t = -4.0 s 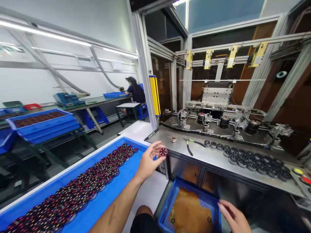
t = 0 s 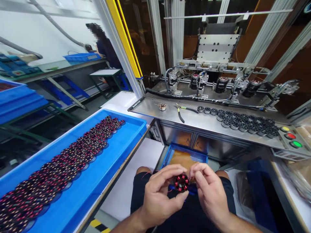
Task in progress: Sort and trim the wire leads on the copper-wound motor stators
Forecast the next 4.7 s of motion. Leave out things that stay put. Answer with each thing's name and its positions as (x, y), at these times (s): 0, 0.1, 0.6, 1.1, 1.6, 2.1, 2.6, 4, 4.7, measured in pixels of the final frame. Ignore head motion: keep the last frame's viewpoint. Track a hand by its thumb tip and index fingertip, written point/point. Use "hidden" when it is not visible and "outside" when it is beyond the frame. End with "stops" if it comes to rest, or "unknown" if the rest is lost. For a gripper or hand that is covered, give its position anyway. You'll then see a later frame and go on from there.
red copper-wound motor stator with wire leads: (182, 183) (179, 181) (180, 183) (181, 185) (179, 184) (182, 191) (182, 190) (191, 186) (190, 187)
left hand: (186, 192)/(183, 173) (184, 190)/(181, 171) (183, 191)/(182, 172) (181, 196)/(183, 176) (182, 192)/(181, 173) (182, 208)/(189, 183) (188, 200)/(183, 179) (177, 205)/(177, 196) (179, 209)/(179, 187)
right hand: (196, 174)/(193, 176) (193, 185)/(192, 176) (192, 187)/(191, 188) (197, 188)/(194, 182) (194, 196)/(190, 196) (189, 211)/(184, 203) (199, 195)/(194, 198) (202, 181)/(201, 190) (205, 182)/(203, 188)

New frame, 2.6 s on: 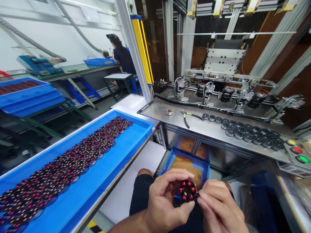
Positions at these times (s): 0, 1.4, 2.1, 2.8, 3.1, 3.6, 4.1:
red copper-wound motor stator with wire leads: (188, 191) (196, 188) (194, 188) (197, 185) (199, 186) (196, 183) (194, 188)
left hand: (192, 202)/(189, 180) (182, 204)/(183, 195) (185, 207)/(185, 188) (193, 185)/(194, 182) (196, 191)/(195, 185) (198, 206)/(190, 179) (195, 201)/(189, 176)
right hand: (203, 197)/(200, 198) (206, 185)/(205, 192) (209, 186)/(206, 191) (213, 200)/(218, 183) (209, 198)/(212, 181) (209, 187)/(205, 185) (201, 185)/(199, 191)

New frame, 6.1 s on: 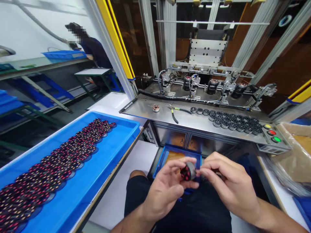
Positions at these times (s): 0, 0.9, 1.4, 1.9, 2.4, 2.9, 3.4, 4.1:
red copper-wound motor stator with wire leads: (188, 172) (189, 173) (189, 176) (185, 167) (182, 164) (189, 178) (194, 174) (189, 174)
left hand: (181, 190)/(183, 167) (179, 159)/(204, 189) (190, 197)/(181, 169) (186, 179)/(183, 164) (181, 179)/(180, 162) (189, 193)/(192, 168) (193, 193)/(190, 163) (192, 187)/(190, 165)
right hand: (205, 172)/(205, 177) (204, 175)/(202, 180) (204, 173)/(203, 177) (201, 168)/(201, 177) (189, 176)/(187, 186) (198, 174)/(182, 174) (195, 182)/(199, 168) (203, 177)/(205, 183)

